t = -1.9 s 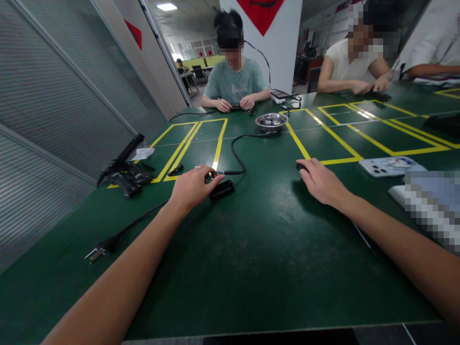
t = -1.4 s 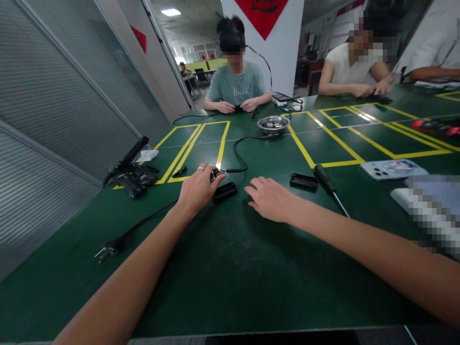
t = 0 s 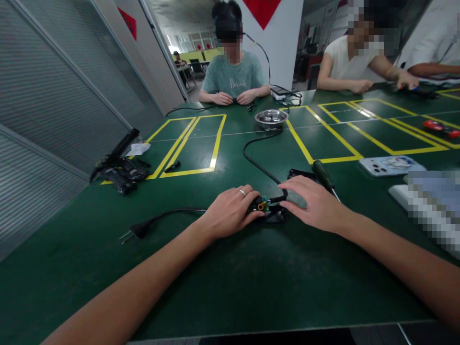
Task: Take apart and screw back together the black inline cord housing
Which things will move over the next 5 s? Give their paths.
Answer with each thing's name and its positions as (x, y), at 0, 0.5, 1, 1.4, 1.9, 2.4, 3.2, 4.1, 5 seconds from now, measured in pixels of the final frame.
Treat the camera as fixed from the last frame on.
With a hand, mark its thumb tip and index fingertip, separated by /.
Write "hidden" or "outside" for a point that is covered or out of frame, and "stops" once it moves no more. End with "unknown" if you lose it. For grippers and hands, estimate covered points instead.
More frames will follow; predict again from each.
black housing top cover: (302, 175) (302, 175) (302, 175) (302, 175) (302, 175) (302, 179) (302, 179) (290, 189) (286, 191)
black housing bottom shell: (272, 218) (266, 217) (263, 216) stops
left hand: (264, 214)/(261, 199) (263, 225)/(267, 198) (258, 221)/(265, 203) (248, 218)/(251, 205) (243, 212)/(243, 212) stops
right hand: (285, 204)/(278, 189) (287, 202)/(280, 200) (285, 208)/(278, 205) (285, 208)/(278, 205) (284, 208)/(277, 203) (302, 184)/(298, 167) (305, 184)/(301, 167) (291, 198)/(285, 168) (287, 202)/(279, 175)

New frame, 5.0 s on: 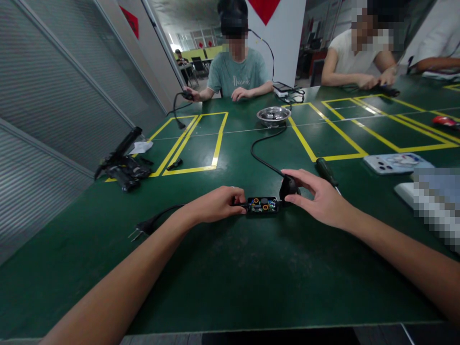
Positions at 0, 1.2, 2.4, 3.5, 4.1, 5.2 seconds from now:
black housing top cover: (289, 187) (277, 191) (267, 201) (268, 200) (269, 200) (271, 201)
black housing bottom shell: (262, 212) (261, 212) (266, 210) (272, 211) stops
green-handled screwdriver: (335, 187) (335, 187) (339, 190) (363, 148) (352, 149) (346, 154)
small black screw: hidden (297, 173) (297, 173) (297, 173) (298, 173) (278, 194)
left hand: (247, 211)/(243, 208) (247, 211)/(243, 208) (271, 223)/(273, 187) (269, 216)/(281, 200) (269, 215)/(280, 205) (269, 215)/(281, 205)
right hand: (289, 198)/(282, 172) (280, 207)/(270, 175) (319, 178)/(332, 177) (367, 131)/(368, 133) (359, 136)/(364, 129) (362, 135)/(349, 136)

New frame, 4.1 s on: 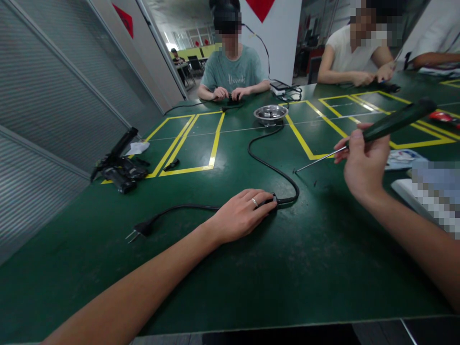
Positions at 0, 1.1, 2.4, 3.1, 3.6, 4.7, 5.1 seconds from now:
green-handled screwdriver: (348, 147) (342, 152) (339, 154) (344, 154) (337, 157) (336, 155) (334, 153)
small black screw: (295, 172) (275, 192) stops
right hand: (356, 133)/(360, 126) (357, 132)/(345, 133) (353, 137)/(345, 136) (358, 137)/(349, 137) (340, 143)/(338, 146) (341, 154)/(340, 141) (335, 149)/(339, 143)

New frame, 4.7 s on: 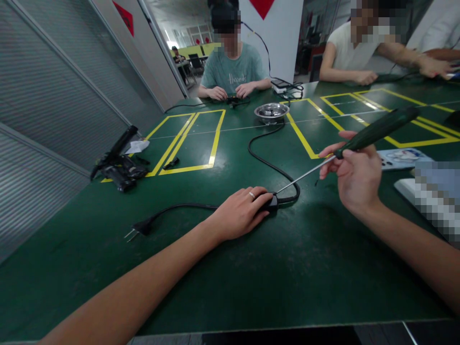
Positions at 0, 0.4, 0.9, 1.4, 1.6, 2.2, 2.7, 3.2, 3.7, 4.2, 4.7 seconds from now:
green-handled screwdriver: (338, 154) (335, 151) (336, 156) (339, 153) (341, 156) (341, 157) (337, 155) (334, 152) (366, 145) (371, 148) (376, 144)
right hand: (343, 153)/(342, 139) (337, 148)/(341, 141) (342, 145)/(342, 141) (335, 145)/(338, 150) (338, 145)/(340, 150) (337, 144)/(338, 150) (334, 144)/(336, 150) (331, 141)/(331, 149) (364, 128)/(360, 142) (377, 128)/(375, 130) (382, 127)/(380, 128)

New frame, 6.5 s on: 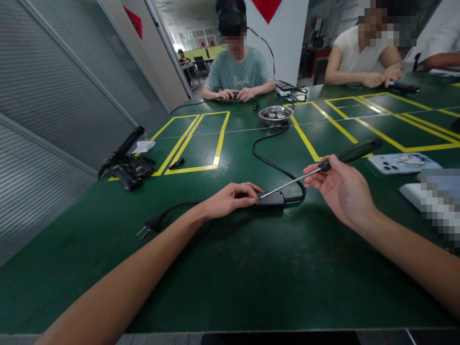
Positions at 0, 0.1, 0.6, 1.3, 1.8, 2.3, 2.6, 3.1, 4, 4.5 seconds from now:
green-handled screwdriver: (324, 167) (325, 167) (322, 168) (320, 172) (318, 169) (319, 170) (320, 171) (320, 172) (335, 156) (329, 184)
left hand: (256, 201)/(257, 207) (255, 201)/(257, 208) (254, 198)/(259, 199) (256, 200)/(259, 200) (255, 201)/(259, 199) (255, 202)/(259, 199) (254, 202)/(259, 199) (254, 202)/(259, 200) (255, 202)/(259, 200) (270, 215)/(273, 192)
right hand: (331, 156)/(323, 161) (331, 157)/(323, 162) (327, 162)/(322, 161) (322, 163)/(317, 164) (321, 169)/(316, 161) (329, 166)/(325, 151) (324, 164)/(325, 165) (321, 163)/(322, 165) (338, 150)/(337, 149) (310, 173)/(312, 170)

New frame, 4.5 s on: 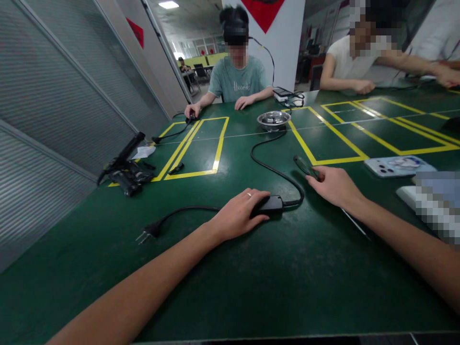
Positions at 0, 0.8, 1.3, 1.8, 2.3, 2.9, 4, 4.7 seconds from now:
black housing top cover: (268, 202) (197, 174) (194, 170) (228, 180) (255, 197) (287, 187) (308, 161) (309, 176)
black housing bottom shell: (269, 211) (198, 180) stops
black power cord with inline circuit board: (267, 205) (196, 176) (193, 175) (194, 176) (194, 176) (194, 176) (193, 174) (181, 165)
green-handled screwdriver: (327, 187) (331, 190) (336, 185) (342, 189) (336, 178) stops
left hand: (269, 219)/(272, 196) (202, 182)/(200, 170) (201, 177)/(195, 165) (234, 190)/(232, 172) (254, 211)/(258, 190) (246, 202)/(247, 183) (203, 174)/(193, 172) (191, 163)/(180, 167)
right hand: (308, 177)/(310, 173) (316, 176)/(323, 178) (322, 173)/(329, 174) (330, 170)/(337, 175) (284, 206)/(279, 181) (301, 180)/(290, 181) (311, 167)/(303, 159) (213, 187)/(208, 177)

